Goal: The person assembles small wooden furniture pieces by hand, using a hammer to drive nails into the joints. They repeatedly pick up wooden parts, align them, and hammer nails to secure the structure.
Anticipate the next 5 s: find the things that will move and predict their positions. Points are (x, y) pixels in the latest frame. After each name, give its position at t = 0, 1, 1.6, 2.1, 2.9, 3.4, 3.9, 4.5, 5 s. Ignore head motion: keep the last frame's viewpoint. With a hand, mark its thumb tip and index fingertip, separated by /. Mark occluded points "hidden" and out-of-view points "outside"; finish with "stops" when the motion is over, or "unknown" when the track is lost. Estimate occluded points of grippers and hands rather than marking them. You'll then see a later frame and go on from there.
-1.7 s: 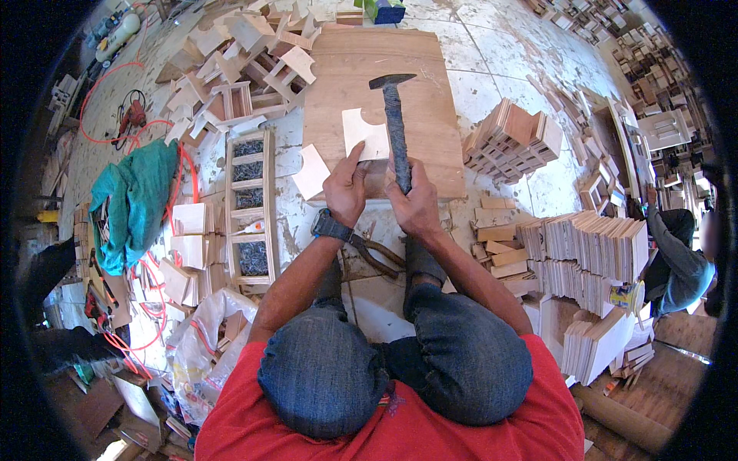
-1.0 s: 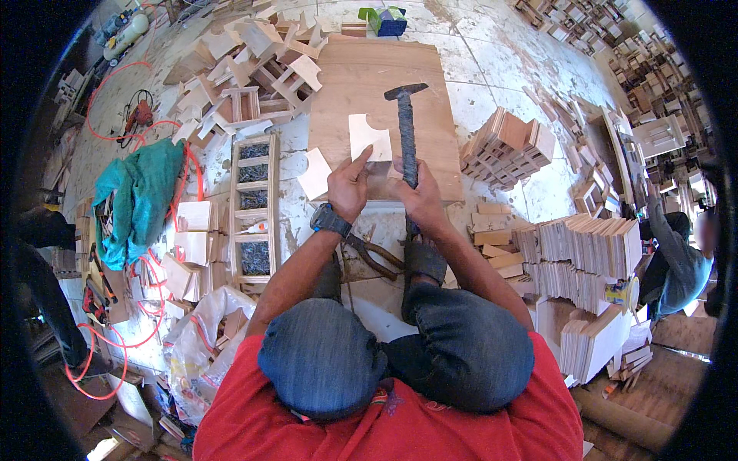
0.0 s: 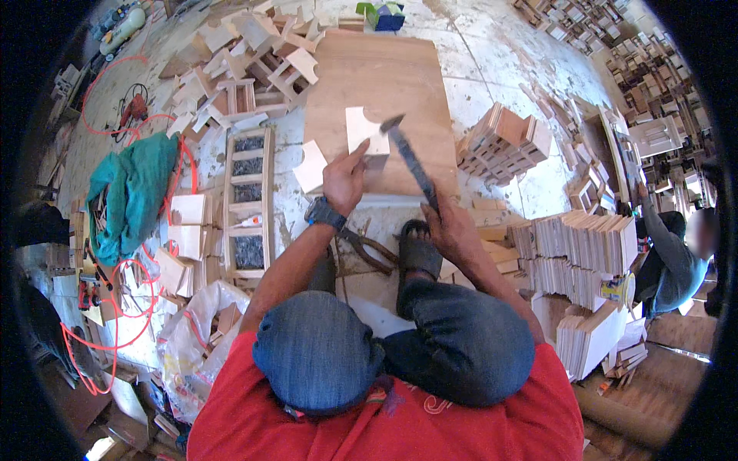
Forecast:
hammer with dark wrapped handle: (411, 161) (433, 186) (431, 185) (422, 156) (437, 152) (425, 152) (439, 166) (434, 187) (431, 148)
small wooden shelf assembly with notched side: (367, 136) (386, 122) (386, 122) (389, 117) (384, 130) (382, 134) (378, 138) (378, 138) (388, 130)
left hand: (362, 161)/(367, 139) (382, 191)/(384, 183) (388, 136)/(389, 129) (386, 135)/(388, 130) (382, 149)/(379, 112) (387, 150)/(387, 118) (365, 115)/(362, 91) (340, 150)/(345, 143) (382, 128)/(385, 123)
right hand: (424, 214)/(431, 182) (431, 220)/(438, 205) (428, 224)/(436, 204) (429, 208)/(440, 174) (436, 203)/(450, 171) (428, 204)/(444, 170) (435, 208)/(445, 188) (432, 225)/(442, 206) (434, 203)/(448, 169)

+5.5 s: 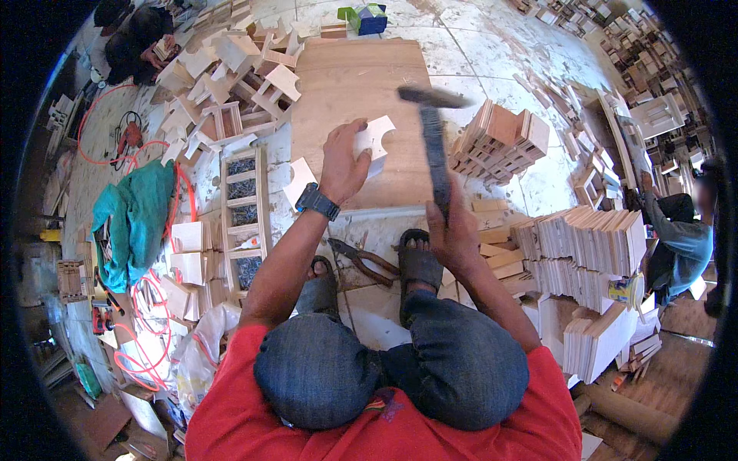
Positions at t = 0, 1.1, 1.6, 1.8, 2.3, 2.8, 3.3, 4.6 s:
hammer with dark wrapped handle: (436, 152) (433, 176) (423, 164) (421, 162) (428, 208) (428, 208) (428, 208) (417, 167)
small wooden shelf assembly with notched side: (374, 142) (379, 134) (373, 151) (373, 151) (380, 158) (386, 165) stops
notched plywood panel: (299, 183) (299, 183) (298, 183) (297, 183) (356, 143) (370, 133) (373, 135) (377, 134)
left hand: (366, 152)/(364, 124) (365, 146)/(376, 119) (337, 181)/(307, 150) (312, 199)/(281, 188) (344, 164)/(336, 149) (374, 165)/(354, 127) (360, 166)/(340, 131) (368, 155)/(370, 148)
right hand: (423, 207)/(434, 169) (433, 203)/(433, 192) (427, 189)/(436, 180) (414, 189)/(423, 175) (389, 146)/(395, 134) (393, 138)/(396, 128) (401, 132)/(408, 123) (425, 224)/(437, 192)

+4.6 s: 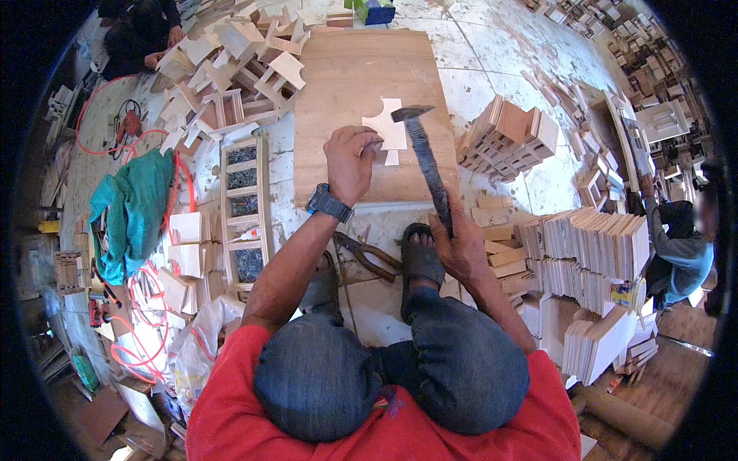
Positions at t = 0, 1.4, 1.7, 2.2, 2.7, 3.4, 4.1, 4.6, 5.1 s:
hammer with dark wrapped handle: (426, 161) (408, 105) (414, 105) (453, 148) (423, 163) (436, 181) (444, 167) (445, 172) (439, 171)
notched plywood panel: (386, 126) (383, 125) (385, 127) (386, 126) (384, 123) (377, 140) stops
left hand: (375, 147)/(376, 139) (371, 154)/(369, 119) (368, 155)/(375, 122) (367, 156)/(376, 123) (377, 159)/(362, 116) (274, 220)/(268, 211) (255, 258)/(252, 258) (249, 256)/(247, 252) (262, 263)/(255, 257)
right hand: (432, 219)/(445, 187) (389, 140)/(399, 136) (420, 151)/(429, 124) (435, 205)/(446, 170) (434, 210)/(439, 186) (435, 213)/(435, 205) (448, 214)/(455, 187) (448, 217)/(453, 195) (443, 217)/(445, 196)

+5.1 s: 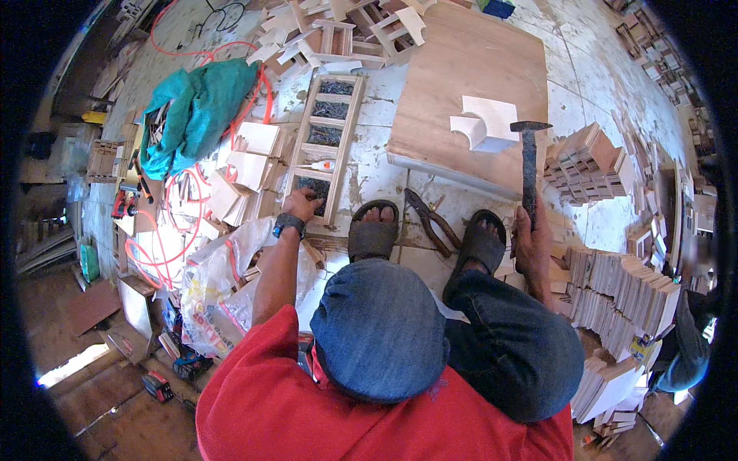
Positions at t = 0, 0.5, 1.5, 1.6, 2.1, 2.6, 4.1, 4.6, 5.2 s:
hammer with dark wrapped handle: (529, 168) (524, 168) (510, 161) (511, 160) (513, 157) (538, 164) (517, 191) (537, 176) (521, 163)
left hand: (320, 199)/(314, 192) (310, 192)/(307, 189) (475, 134)/(479, 127) (483, 133)/(486, 127) (482, 135)/(485, 128) (481, 152)/(482, 101) (373, 179)/(364, 177) (363, 179)/(358, 177) (367, 174)/(362, 172)
right hand: (522, 212)/(528, 193) (519, 212)/(528, 192) (508, 208)/(518, 183) (509, 206)/(520, 180) (514, 215)/(533, 181) (520, 211)/(536, 181) (509, 226)/(521, 213) (524, 219)/(538, 200) (519, 210)/(532, 185)

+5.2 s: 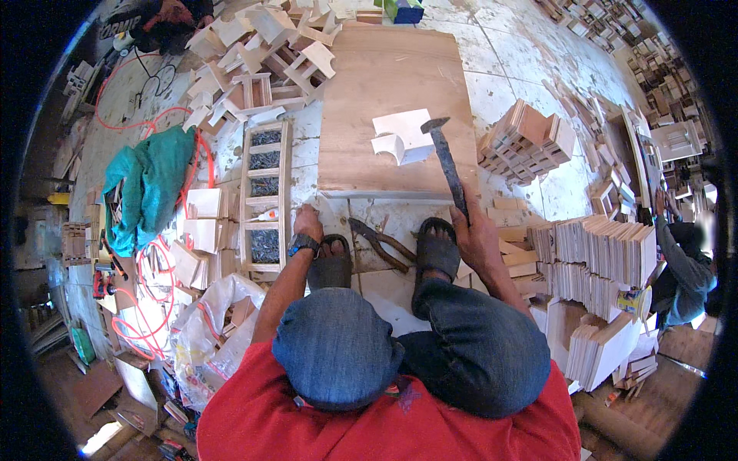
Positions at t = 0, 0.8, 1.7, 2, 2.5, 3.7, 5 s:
hammer with dark wrapped handle: (447, 165) (443, 165) (460, 136) (435, 149) (463, 174) (456, 133) (456, 134)
small wooden shelf assembly with notched side: (401, 144) (411, 148) (415, 146) (409, 139) (348, 39) hidden hidden
notched plywood panel: (404, 128) (412, 127) (414, 129) (406, 125) (349, 29) hidden hidden
left hand: (315, 212)/(310, 211) (402, 131)/(402, 125) (415, 147)/(394, 104) (414, 146)/(392, 103) (350, 62)/(339, 47) (219, 240)/(191, 227) (345, 175)/(323, 138)
right hand: (457, 211)/(465, 182) (454, 211)/(459, 182) (456, 192)/(469, 157) (448, 195)/(454, 164) (461, 212)/(468, 194) (470, 162)/(481, 150) (526, 157)/(534, 105)

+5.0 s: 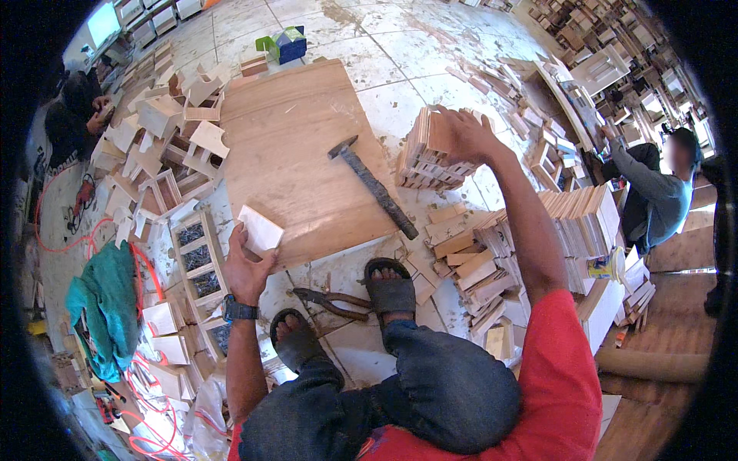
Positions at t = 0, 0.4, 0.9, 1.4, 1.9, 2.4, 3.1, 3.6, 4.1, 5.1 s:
notched plywood panel: (261, 229) (255, 230) (252, 226) (294, 189) (306, 188) (302, 197) (305, 188) (307, 185) (304, 187) (300, 179)
small wooden divider frame: (444, 129) (459, 97) (309, 203) (318, 219) (322, 210) (320, 221) (319, 214) stops
left hand: (273, 252)/(239, 223) (270, 252)/(235, 226) (265, 248)/(231, 220) (302, 231)/(266, 186) (317, 226)/(314, 211) (318, 224)/(316, 209) (304, 248)/(295, 232) (245, 341)/(237, 337) (229, 334)/(225, 332) (318, 203)/(319, 190)
right hand: (447, 165)/(441, 107) (452, 130)/(462, 87) (308, 202)/(330, 195) (315, 211)/(322, 191) (333, 209)/(333, 191) (340, 219)/(326, 194) (341, 213)/(331, 192) (344, 209)/(330, 191) (341, 213)/(327, 193) (336, 215)/(331, 200)

